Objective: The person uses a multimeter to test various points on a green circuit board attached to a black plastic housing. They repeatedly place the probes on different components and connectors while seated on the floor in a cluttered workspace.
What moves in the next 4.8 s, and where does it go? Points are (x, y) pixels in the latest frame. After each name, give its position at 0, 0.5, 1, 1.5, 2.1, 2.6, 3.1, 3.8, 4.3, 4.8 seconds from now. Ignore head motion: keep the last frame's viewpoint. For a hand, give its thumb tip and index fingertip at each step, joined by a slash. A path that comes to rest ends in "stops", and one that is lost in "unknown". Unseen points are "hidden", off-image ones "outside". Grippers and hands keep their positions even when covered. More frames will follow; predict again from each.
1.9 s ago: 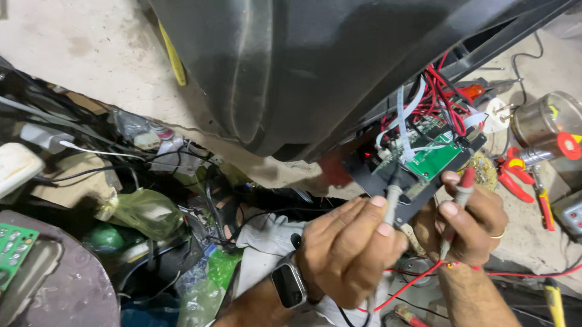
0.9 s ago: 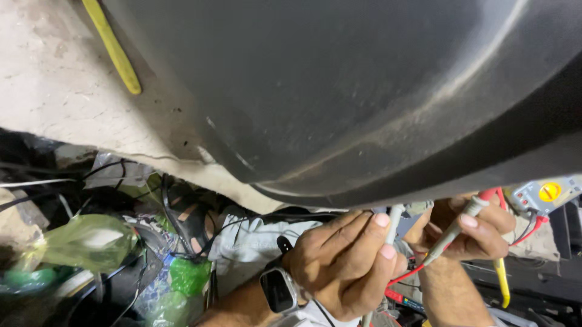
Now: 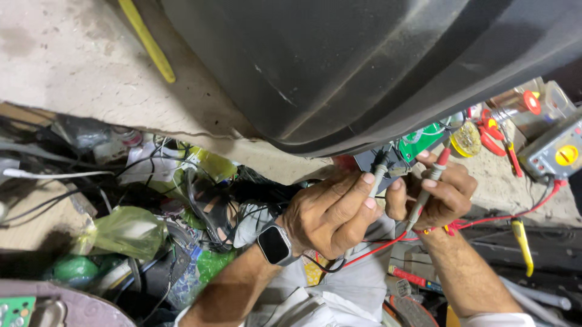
green circuit board on black control panel: (409, 148) (404, 138) (413, 132) (500, 106) (492, 61) (494, 61) (488, 60) (497, 57) (495, 66) (506, 92)
grey multimeter probe with red tip and lead: (427, 188) (423, 185) (409, 184) (564, 131) (555, 79) (555, 81) (551, 80) (556, 81) (564, 87) (581, 108)
grey multimeter probe with black tip and lead: (371, 191) (343, 210) (319, 235) (401, 296) (369, 226) (303, 237) hidden hidden hidden (292, 252)
left hand: (374, 209)/(368, 202) (368, 209)/(360, 198) (369, 265)/(358, 240) outside (379, 268)/(394, 246) (340, 263)/(337, 254) (439, 175)/(470, 145) (514, 64)/(543, 46) (464, 92)/(497, 86) (488, 67)/outside
right hand: (399, 180)/(434, 182) (393, 184)/(426, 180) (388, 173)/(419, 179) (543, 118)/(563, 111) (531, 57)/(557, 23) (528, 60)/(553, 30) (521, 62)/(550, 28) (528, 56)/(556, 24) (548, 66)/(560, 53) (569, 104)/(572, 96)

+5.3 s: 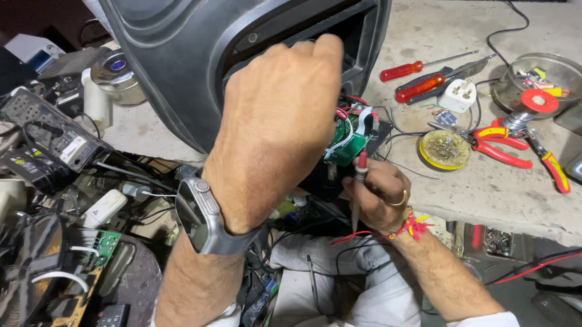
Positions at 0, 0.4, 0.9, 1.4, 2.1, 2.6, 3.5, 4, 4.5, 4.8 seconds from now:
green circuit board on black control panel: (350, 138) (346, 141) (346, 146) (344, 143) (394, 81) (399, 68) (395, 76) (414, 106) (438, 87) (421, 94)
grey multimeter probe with red tip and lead: (357, 191) (355, 187) (357, 186) (359, 181) (476, 96) (461, 70) (459, 76) (479, 120) (474, 109) (473, 105)
left hand: (324, 80)/(322, 69) (351, 55)/(359, 44) (340, 67)/(340, 63) (363, 40)/(362, 37) (355, 27)/outside (326, 66)/(330, 33) (352, 32)/outside (335, 72)/(342, 38) (338, 53)/(335, 27) (336, 58)/(332, 31)
right hand: (348, 178)/(351, 180) (344, 180)/(344, 177) (342, 182)/(347, 177) (346, 178)/(348, 173) (441, 75)/(451, 63) (426, 67)/(434, 28) (427, 64)/(432, 36) (433, 101)/(456, 90) (435, 87)/(444, 67) (436, 83)/(439, 66)

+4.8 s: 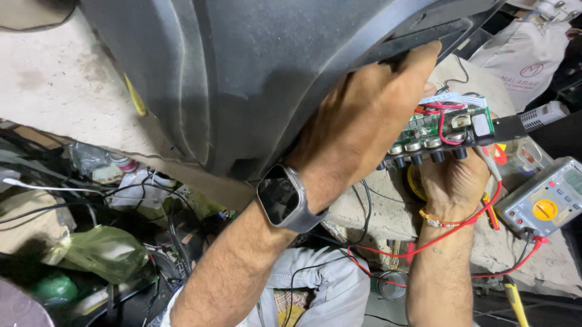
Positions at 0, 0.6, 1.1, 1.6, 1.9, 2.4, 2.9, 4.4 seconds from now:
green circuit board on black control panel: (436, 134) (427, 126) (419, 126) (419, 126) (415, 125) (405, 128) (401, 128) (395, 128)
grey multimeter probe with red tip and lead: (487, 160) (481, 152) (478, 149) (479, 152) (473, 149) (472, 151) (471, 148) (463, 145)
left hand: (420, 83)/(429, 50) (392, 121)/(401, 113) (392, 113)/(407, 104) (390, 116)/(409, 104) (398, 107)/(400, 101) (398, 112)/(395, 103) (401, 118)/(397, 105) (397, 124)/(401, 106)
right hand: (458, 129)/(462, 113) (452, 124)/(467, 102) (455, 125)/(467, 104) (452, 124)/(461, 107) (446, 119)/(458, 98) (448, 125)/(453, 100) (450, 126)/(455, 112) (438, 126)/(441, 118)

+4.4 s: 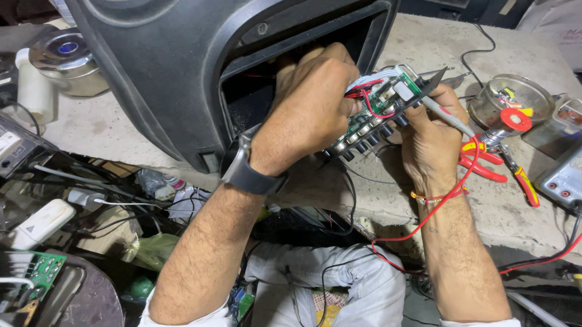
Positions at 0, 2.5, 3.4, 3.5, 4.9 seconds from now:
green circuit board on black control panel: (377, 111) (356, 131) stops
grey multimeter probe with red tip and lead: (444, 113) hidden (471, 137) (467, 139) (436, 140)
grey multimeter probe with black tip and lead: (291, 289) (288, 291) (338, 94) (356, 88) (363, 81)
left hand: (356, 105)/(356, 87) (296, 294)/(294, 293) (365, 105)/(371, 87) (372, 94)/(371, 82) (379, 97)/(379, 80)
right hand: (410, 99)/(417, 90) (462, 136)/(479, 120) (426, 117)/(439, 109) (424, 118)/(436, 109) (403, 121)/(410, 109)

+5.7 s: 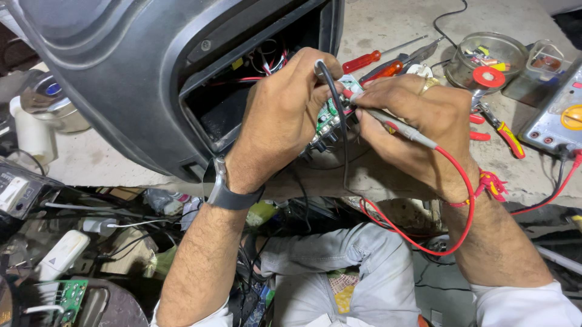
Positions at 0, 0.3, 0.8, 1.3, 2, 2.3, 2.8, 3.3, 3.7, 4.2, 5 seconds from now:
grey multimeter probe with red tip and lead: (393, 123) (389, 130) (395, 124) (391, 125) (383, 129) (380, 130) (390, 125) (387, 125) (383, 127) (381, 131) (373, 131)
grey multimeter probe with black tip and lead: (326, 74) (311, 76) (325, 56) (316, 56) (312, 71) (312, 74) (319, 57) (313, 58) (311, 59) (311, 72) (308, 76)
left hand: (331, 86)/(332, 72) (337, 82)/(336, 80) (336, 73)/(327, 59) (333, 75)/(330, 69) (333, 85)/(331, 84) (334, 81)/(336, 79) (324, 77)/(322, 64) (328, 78)/(329, 71) (326, 79)/(328, 72) (328, 85)/(332, 82) (332, 84)/(335, 79)
right hand: (364, 113)/(363, 97) (365, 117)/(368, 104) (362, 114)/(362, 97) (362, 114)/(364, 100) (360, 119)/(361, 105) (358, 121)/(362, 107) (358, 116)/(360, 102) (359, 116)/(360, 101) (359, 118)/(359, 103) (356, 124)/(360, 110) (355, 123)/(356, 109)

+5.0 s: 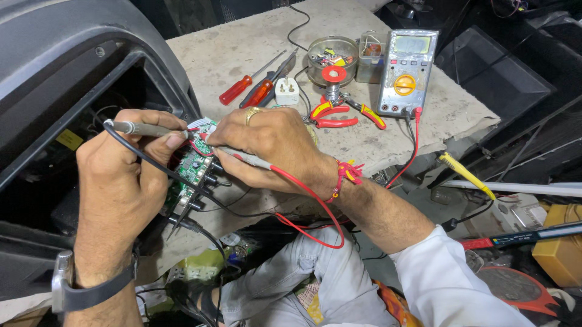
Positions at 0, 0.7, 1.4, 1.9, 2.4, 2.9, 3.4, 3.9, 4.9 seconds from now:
green circuit board on black control panel: (193, 168) (193, 168) (193, 168) (193, 168) (193, 168) (189, 169) (185, 169) (181, 170) (199, 162)
grey multimeter probe with red tip and lead: (238, 155) (245, 149) (331, 161) (399, 214) (365, 174) (314, 209) (320, 200) (253, 161) (272, 133)
grey multimeter probe with black tip and lead: (147, 129) (151, 121) (244, 243) (373, 160) (359, 151) (300, 179) (311, 181) (252, 146) (271, 95)
left hand: (177, 128)/(178, 123) (177, 128)/(168, 122) (227, 220)/(216, 201) (274, 173)/(268, 167) (186, 91)/(180, 84) (247, 68)/(251, 64) (231, 101)/(235, 82) (131, 189)/(112, 193) (173, 232)/(162, 218)
right hand: (218, 155)/(213, 142) (223, 151)/(215, 139) (311, 162)/(308, 146) (377, 184)/(392, 169) (333, 173)/(350, 159) (297, 214)/(302, 195) (284, 208)/(308, 186) (235, 168)/(235, 144) (253, 137)/(255, 132)

